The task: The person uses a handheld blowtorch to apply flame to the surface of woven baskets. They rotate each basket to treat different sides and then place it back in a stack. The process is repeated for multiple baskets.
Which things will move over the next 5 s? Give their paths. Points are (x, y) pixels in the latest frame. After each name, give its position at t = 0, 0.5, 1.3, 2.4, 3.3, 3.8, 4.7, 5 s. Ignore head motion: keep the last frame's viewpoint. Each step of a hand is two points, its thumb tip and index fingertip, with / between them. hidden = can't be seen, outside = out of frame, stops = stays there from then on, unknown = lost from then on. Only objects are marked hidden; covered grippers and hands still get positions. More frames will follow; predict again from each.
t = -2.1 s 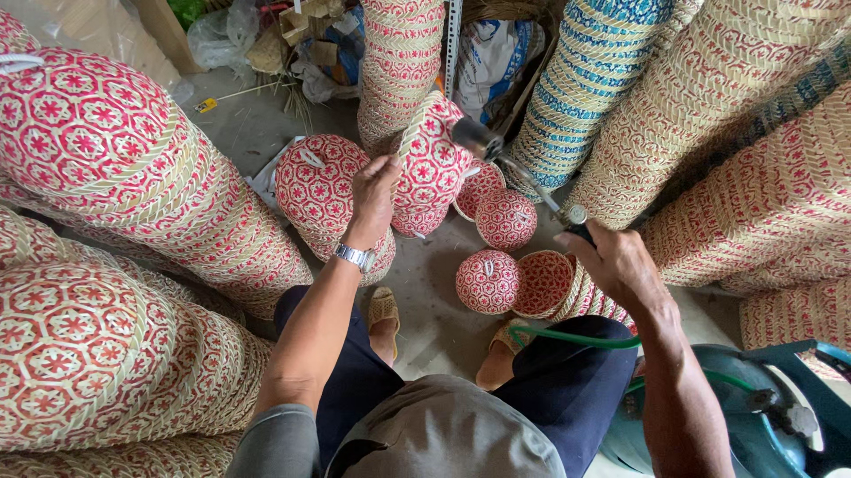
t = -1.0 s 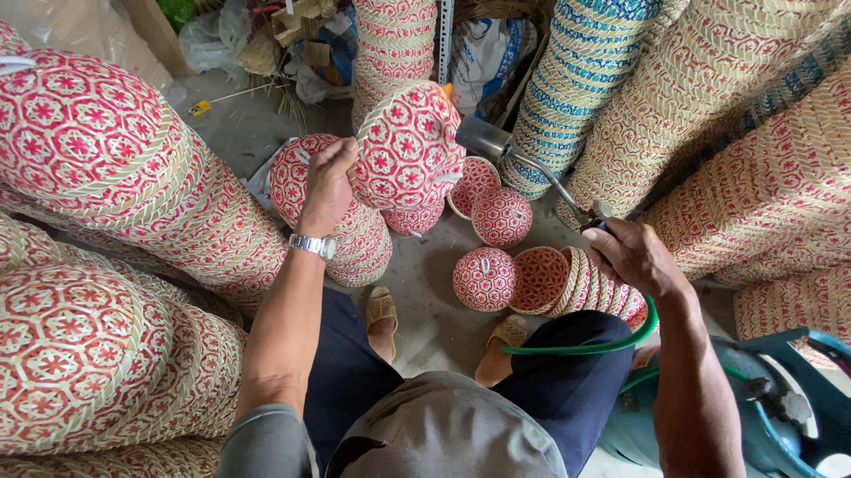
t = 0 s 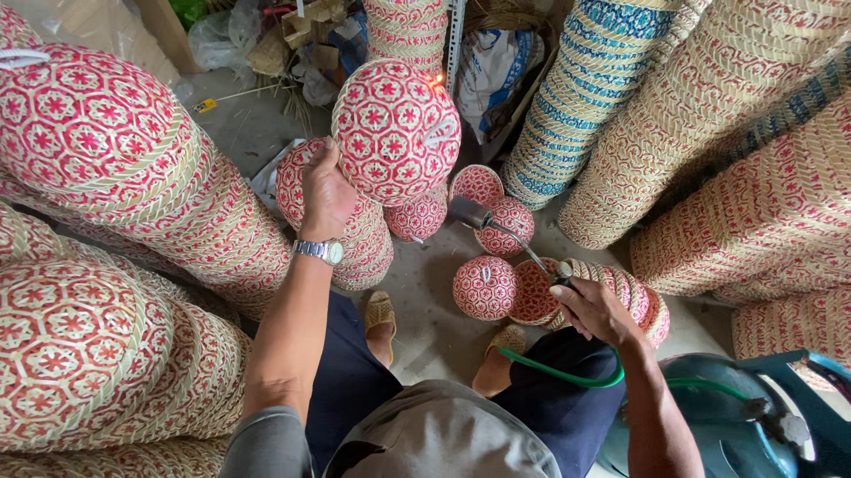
gas blowtorch with green hose: (531, 255) (531, 241) (560, 190) (552, 171) (494, 246) (475, 227) (529, 220) (530, 186)
red patterned woven basket: (396, 131) (395, 130) (387, 121) (459, 199) (457, 220) (444, 197) (413, 185) (454, 200)
left hand: (329, 141)/(340, 135) (336, 141)/(347, 130) (407, 166)/(401, 153) (490, 274)/(492, 239) (404, 242)/(408, 231) (404, 236)/(405, 219) (396, 240)/(386, 222) (438, 259)/(431, 240)
right hand: (556, 285)/(569, 310) (545, 276)/(560, 303) (588, 234)/(597, 248) (520, 216)/(534, 224) (521, 283)/(528, 270) (496, 273)/(510, 267) (513, 261)/(524, 271) (503, 234)/(517, 244)

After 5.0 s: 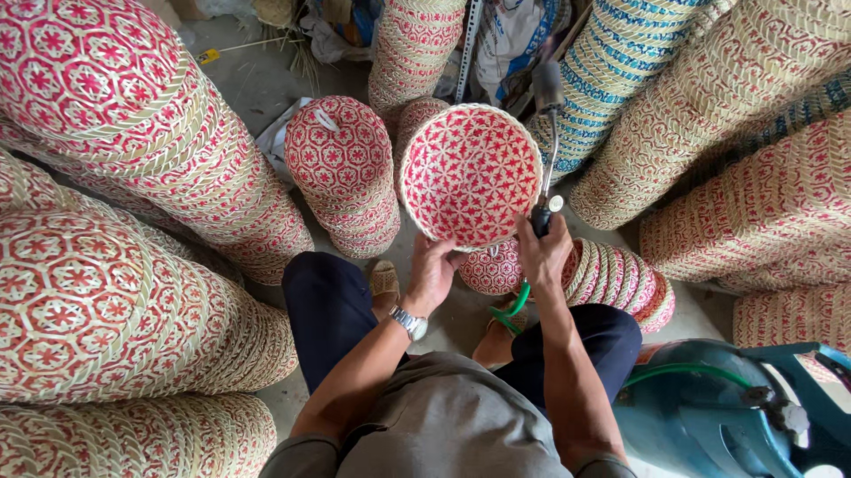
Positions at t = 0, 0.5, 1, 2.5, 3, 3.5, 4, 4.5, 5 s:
gas blowtorch with green hose: (551, 166) (553, 160) (563, 185) (489, 226) (539, 208) (560, 176) (553, 180) (468, 232) (528, 210)
red patterned woven basket: (471, 177) (474, 247) (422, 237) (433, 211) (441, 197) (480, 231) (468, 240) (445, 203) (431, 190)
left hand: (451, 237)/(444, 217) (433, 231)/(435, 235) (440, 272)/(419, 244) (420, 250)/(410, 238) (429, 243)/(420, 230) (413, 233)/(398, 212) (412, 232)/(419, 228) (401, 230)/(395, 212) (395, 223)/(385, 204)
right hand: (520, 214)/(533, 226) (537, 213)/(549, 213) (549, 229)/(555, 235) (502, 255)/(509, 251) (521, 252)/(530, 260) (538, 228)/(552, 239) (554, 221)/(557, 230) (495, 271)/(505, 268) (544, 257)/(561, 261)

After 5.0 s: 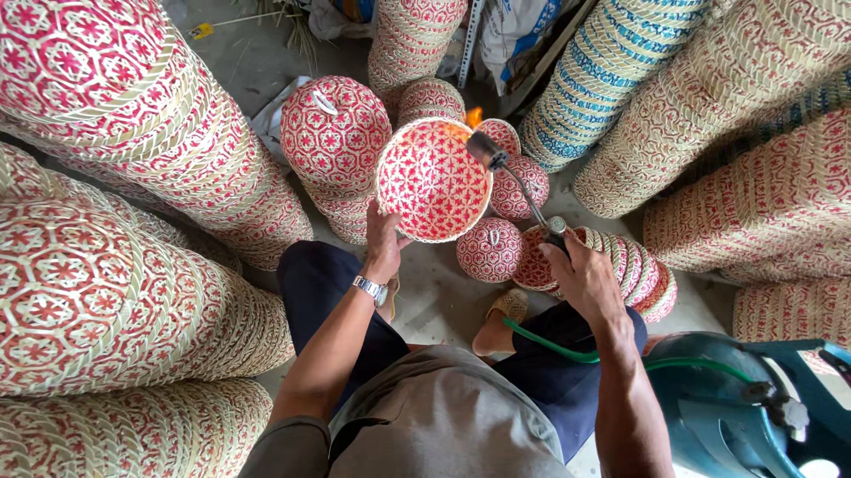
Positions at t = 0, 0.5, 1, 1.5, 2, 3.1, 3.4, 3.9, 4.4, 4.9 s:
gas blowtorch with green hose: (532, 202) (479, 219) (510, 211) (488, 222) (533, 223) (550, 213) (517, 220) (579, 189) (580, 193) (562, 236)
red patterned woven basket: (433, 179) (451, 168) (438, 153) (433, 142) (419, 133) (463, 167) (480, 182) (498, 211) (463, 191) (429, 140)
left hand: (397, 212)/(387, 192) (418, 211)/(414, 195) (406, 200)/(393, 184) (401, 192)/(384, 178) (392, 187)/(379, 176) (411, 167)/(413, 177) (427, 177)/(431, 186) (438, 204)/(436, 199) (440, 221)/(448, 213) (366, 156)/(370, 152)
right hand: (546, 250)/(563, 255) (499, 251)/(511, 250) (517, 258)/(527, 258) (509, 259)/(521, 257) (544, 276)/(553, 283) (562, 256)/(572, 265) (543, 264)/(551, 265) (552, 234)/(557, 243) (587, 240)/(577, 248) (589, 281)/(586, 307)

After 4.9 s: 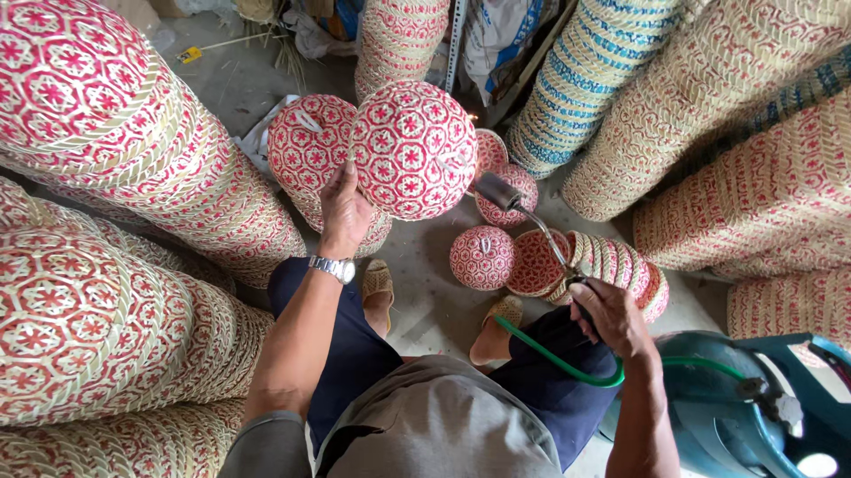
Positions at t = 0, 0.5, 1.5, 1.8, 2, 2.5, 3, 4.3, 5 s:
gas blowtorch with green hose: (548, 239) (537, 244) (589, 211) (574, 211) (571, 213) (557, 202) (520, 161) (529, 179) (522, 166)
red patterned woven basket: (412, 150) (404, 133) (310, 84) (311, 114) (319, 130) (312, 138) (336, 135) (315, 159) (315, 159)
left hand: (350, 169)/(355, 164) (339, 154)/(346, 149) (253, 136)/(254, 114) (252, 148)/(260, 134) (263, 159)/(274, 151) (339, 131)/(310, 97) (351, 110)/(322, 84) (474, 293)/(468, 279) (478, 260)/(471, 253)
right hand: (577, 283)/(575, 308) (566, 285)/(567, 313) (599, 264)/(585, 278) (583, 263)/(572, 275) (582, 266)/(572, 283) (564, 252)/(557, 265) (500, 201)/(499, 213) (534, 215)/(532, 218) (529, 209)/(532, 216)

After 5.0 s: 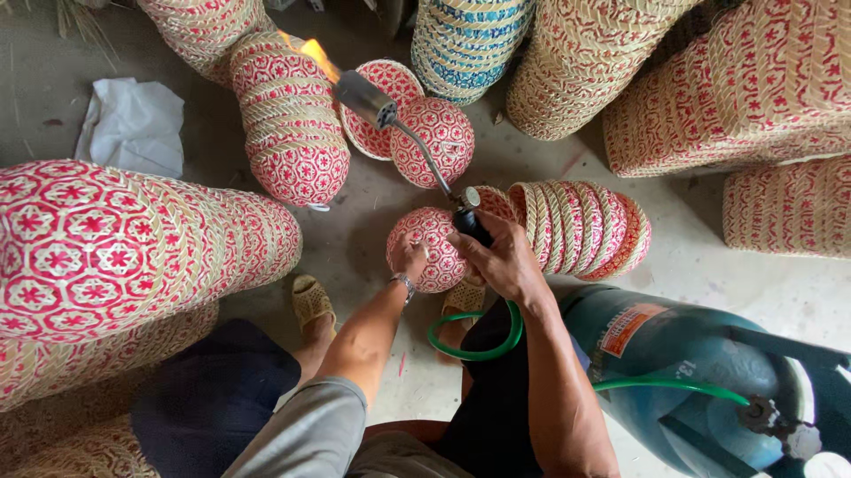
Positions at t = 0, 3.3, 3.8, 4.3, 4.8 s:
gas blowtorch with green hose: (433, 166) (516, 231) (439, 324) (445, 296) (382, 275)
red patterned woven basket: (427, 250) (256, 189) (128, 132) (187, 150) (286, 171)
left hand: (424, 241)/(415, 230) (271, 270)/(257, 217) (185, 237)/(165, 193) (202, 243)/(173, 204) (260, 247)/(243, 207)
right hand: (451, 239)/(459, 242) (487, 317)/(486, 333) (460, 397)/(472, 407) (472, 366)/(487, 384) (423, 357)/(443, 367)

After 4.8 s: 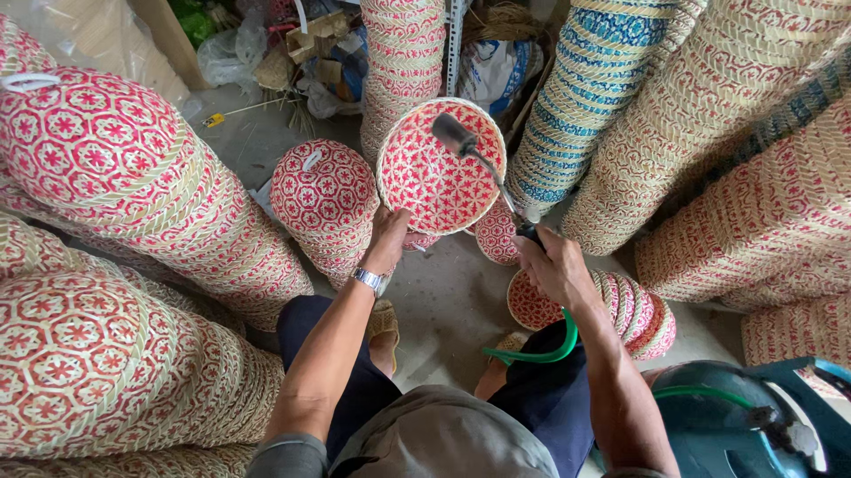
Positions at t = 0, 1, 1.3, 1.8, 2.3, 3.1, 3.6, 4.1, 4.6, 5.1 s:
gas blowtorch with green hose: (504, 190) (540, 183) (551, 175) (538, 191) (465, 263) (486, 236) (521, 255) (494, 266) (568, 261) (559, 255)
red patterned woven basket: (441, 166) (451, 194) (470, 235) (464, 256) (432, 198) (421, 184) (416, 179) (445, 206) (420, 193) (411, 184)
left hand: (407, 215)/(398, 197) (437, 249)/(442, 238) (418, 246)/(397, 218) (404, 249)/(403, 247) (403, 243)/(389, 223) (406, 242)/(382, 218) (390, 225)/(372, 205) (395, 225)/(387, 225) (368, 173)/(363, 158) (395, 131)/(392, 121)
right hand: (519, 242)/(527, 261) (506, 232)/(525, 242) (528, 230)/(543, 231) (534, 244)/(545, 256) (487, 293)/(503, 288) (495, 283)/(511, 286) (533, 299)/(541, 320) (519, 305)/(527, 326) (587, 312)/(582, 329) (584, 308)/(584, 334)

